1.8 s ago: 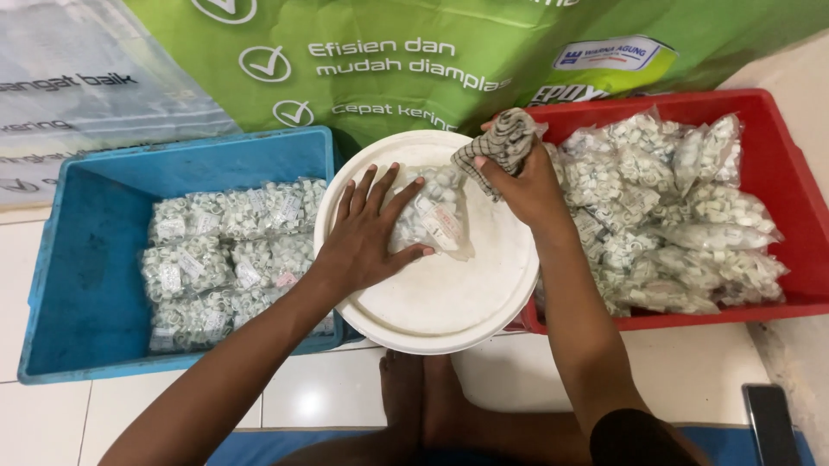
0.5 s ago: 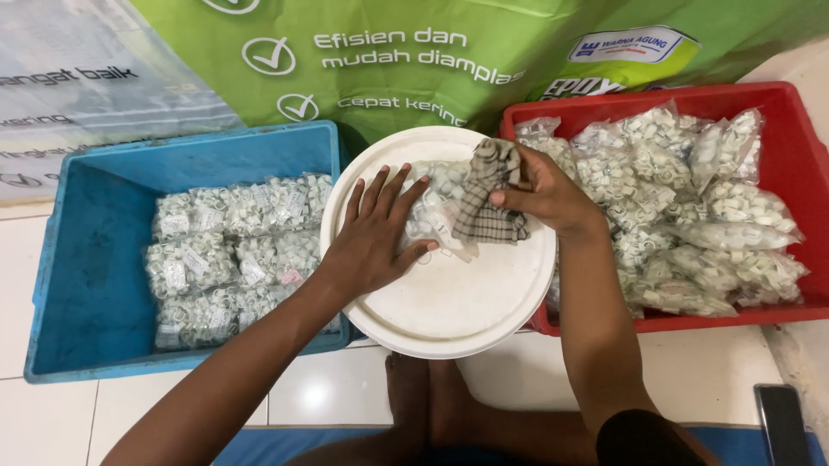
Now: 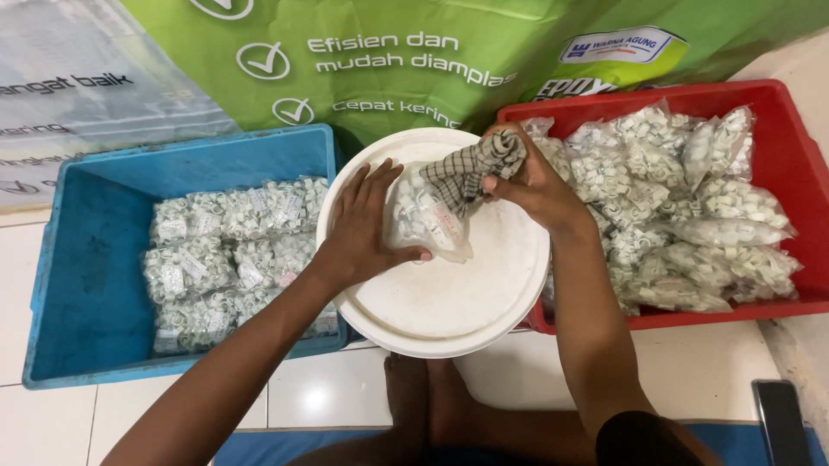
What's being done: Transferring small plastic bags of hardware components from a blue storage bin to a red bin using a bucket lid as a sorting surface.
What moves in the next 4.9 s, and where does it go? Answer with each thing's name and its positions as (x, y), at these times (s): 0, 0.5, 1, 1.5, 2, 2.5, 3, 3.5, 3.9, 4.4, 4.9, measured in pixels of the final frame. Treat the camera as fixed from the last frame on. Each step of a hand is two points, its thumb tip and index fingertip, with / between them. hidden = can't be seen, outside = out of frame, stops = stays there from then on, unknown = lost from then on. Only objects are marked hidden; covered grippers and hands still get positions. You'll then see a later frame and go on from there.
checkered cloth: (475, 166) (471, 166) (494, 147) (479, 165) (487, 183) (494, 150) (491, 153) (499, 178) (500, 154) (505, 149) (511, 144)
clear plastic bag of white parts: (426, 212) (426, 208) (429, 205) (432, 207) (434, 201) (432, 196) (439, 207) (435, 222) (438, 214) stops
left hand: (432, 256)/(405, 171) (426, 241)/(404, 172) (430, 239)/(402, 171) (435, 236)/(395, 163) (423, 225)/(406, 189) (425, 228)/(411, 207) (393, 239)/(417, 222) (435, 249)/(418, 219) (431, 246)/(411, 221) (438, 250)/(443, 208) (447, 260)/(452, 210)
right hand: (481, 185)/(486, 141) (471, 193)/(481, 144) (490, 162)/(498, 125) (482, 179)/(492, 143) (489, 189)/(491, 154) (494, 165)/(507, 133) (491, 176)/(502, 148) (496, 171)/(505, 162) (502, 168)/(516, 133) (512, 161)/(523, 128) (523, 158)/(535, 124)

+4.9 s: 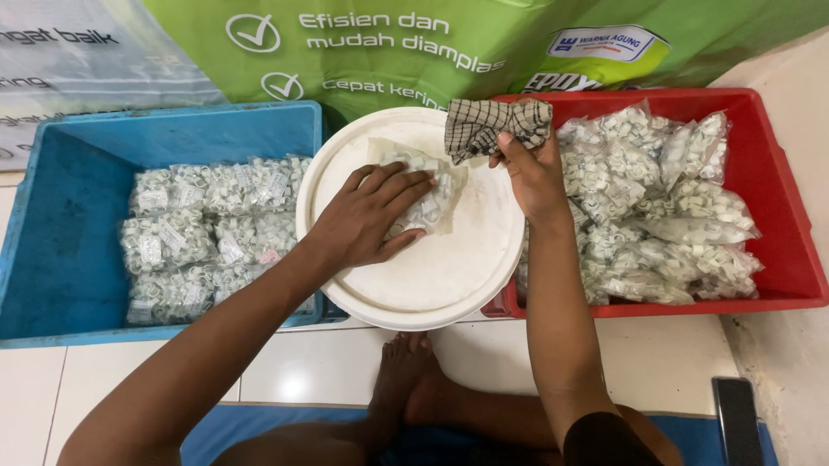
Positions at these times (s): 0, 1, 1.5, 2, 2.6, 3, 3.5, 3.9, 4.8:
checkered cloth: (495, 126) (473, 139) (489, 123) (489, 126) (483, 126) (480, 128) (482, 126) (477, 131) (467, 140)
left hand: (425, 231)/(432, 182) (416, 215)/(410, 158) (406, 207)/(408, 162) stops
right hand: (505, 139)/(520, 107) (479, 147)/(490, 122) (496, 134)/(515, 107) (498, 135)/(513, 107) (492, 139)/(510, 110) (486, 141)/(509, 113) (486, 141)/(511, 114) (483, 142)/(506, 116) (475, 151)/(497, 126)

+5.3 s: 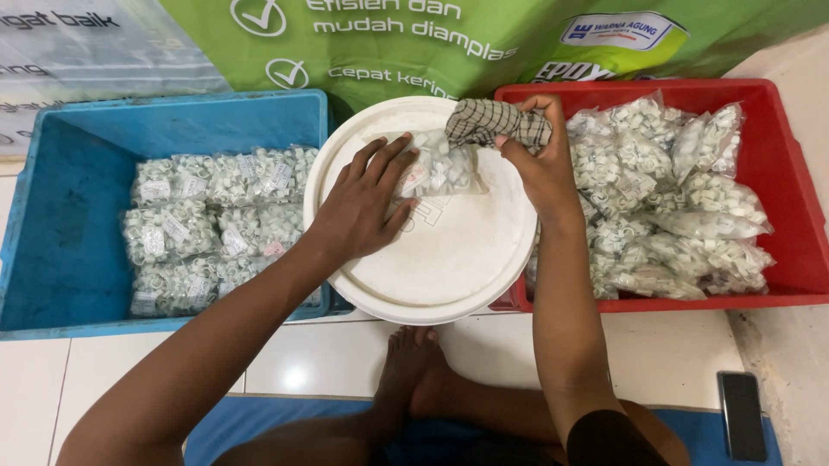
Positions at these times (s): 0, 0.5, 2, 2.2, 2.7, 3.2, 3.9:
checkered cloth: (496, 123) (488, 125) (475, 145) (486, 133) (482, 144) (491, 136) (504, 144)
right hand: (500, 135)/(523, 112) (498, 136)/(516, 113) (473, 167)/(490, 132) (490, 144)/(506, 119) (500, 147)/(500, 130) (522, 134)/(508, 130) (518, 139)/(522, 123)

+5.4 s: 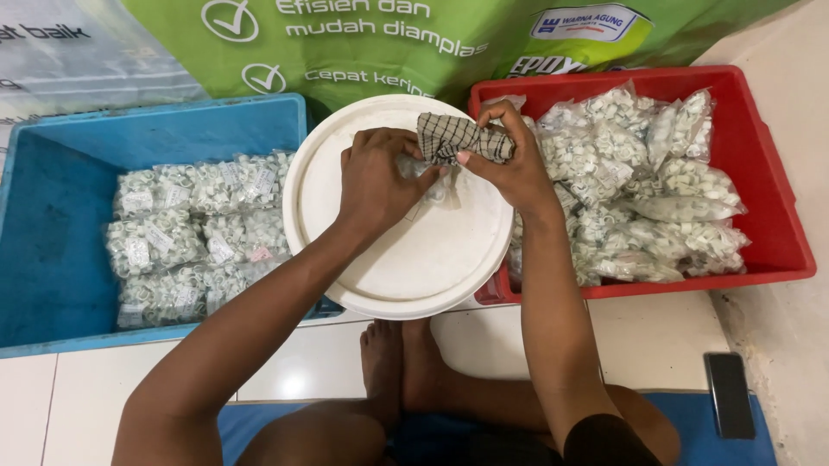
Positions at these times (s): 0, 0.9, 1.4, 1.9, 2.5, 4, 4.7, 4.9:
checkered cloth: (462, 138) (465, 136) (465, 134) (466, 138) (471, 123) stops
clear plastic bag of white parts: (421, 176) (429, 177) (428, 178) (428, 186) (406, 166) (406, 166) (418, 169) (417, 169)
left hand: (435, 172)/(420, 162) (424, 157)/(421, 161) (423, 149)/(419, 164) (426, 158)/(421, 174) (378, 191)/(380, 182) (433, 187)/(417, 156) (441, 195)/(424, 142) (439, 198)/(424, 145)
right hand: (459, 152)/(483, 127) (463, 147)/(483, 126) (463, 143)/(483, 122) (467, 137)/(484, 115) (484, 125)/(492, 111) (484, 126)/(492, 107) (465, 131)/(477, 87) (468, 127)/(481, 86)

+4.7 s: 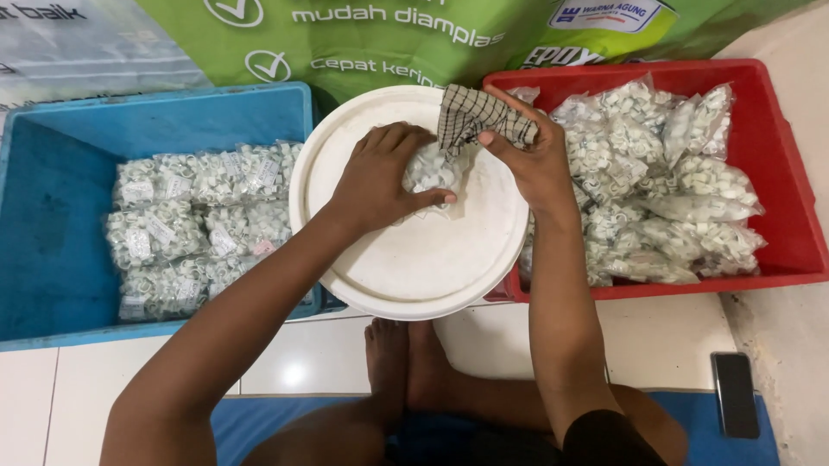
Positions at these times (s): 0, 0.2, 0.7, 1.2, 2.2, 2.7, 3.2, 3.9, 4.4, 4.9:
checkered cloth: (483, 119) (484, 117) (487, 116) (492, 114) (507, 109) (514, 105) (479, 145) (520, 106) (495, 115) (480, 158)
left hand: (449, 197)/(432, 141) (447, 200)/(432, 144) (448, 200)/(433, 141) (449, 200)/(433, 142) (449, 197)/(429, 145) (447, 198)/(426, 142) (441, 196)/(417, 142) (436, 186)/(446, 143) (434, 187)/(431, 162) (418, 169)/(421, 161)
right hand: (476, 132)/(491, 85) (480, 128)/(494, 83) (488, 117)/(493, 87) (499, 113)/(504, 86) (528, 98)/(525, 78) (530, 116)/(534, 100) (477, 145)/(491, 122) (536, 89)/(514, 87) (503, 103)/(516, 82) (462, 139)/(463, 113)

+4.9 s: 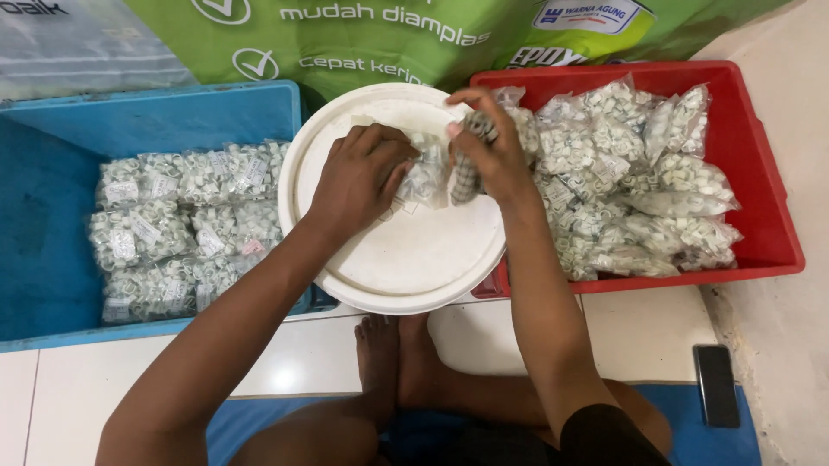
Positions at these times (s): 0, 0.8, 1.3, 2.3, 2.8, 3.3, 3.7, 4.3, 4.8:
checkered cloth: (469, 153) (456, 174) (463, 170) (469, 165) (488, 152) (488, 153) (490, 145) (488, 152) (489, 152)
clear plastic bag of white parts: (416, 168) (415, 181) (417, 180) (415, 156) (412, 152) (411, 149) (412, 148) (410, 154) (413, 148)
left hand: (408, 164)/(411, 157) (407, 162)/(410, 163) (397, 172)/(420, 169) (402, 184)/(423, 177) (423, 196)/(420, 181) (422, 188)/(414, 186) (425, 191)/(419, 189) (424, 183)/(425, 174) (427, 176)/(428, 170)
right hand: (451, 133)/(452, 108) (436, 173)/(429, 164) (440, 165)/(430, 162) (442, 156)/(437, 147) (498, 116)/(497, 117) (498, 118)/(499, 115) (510, 114)/(513, 110) stops

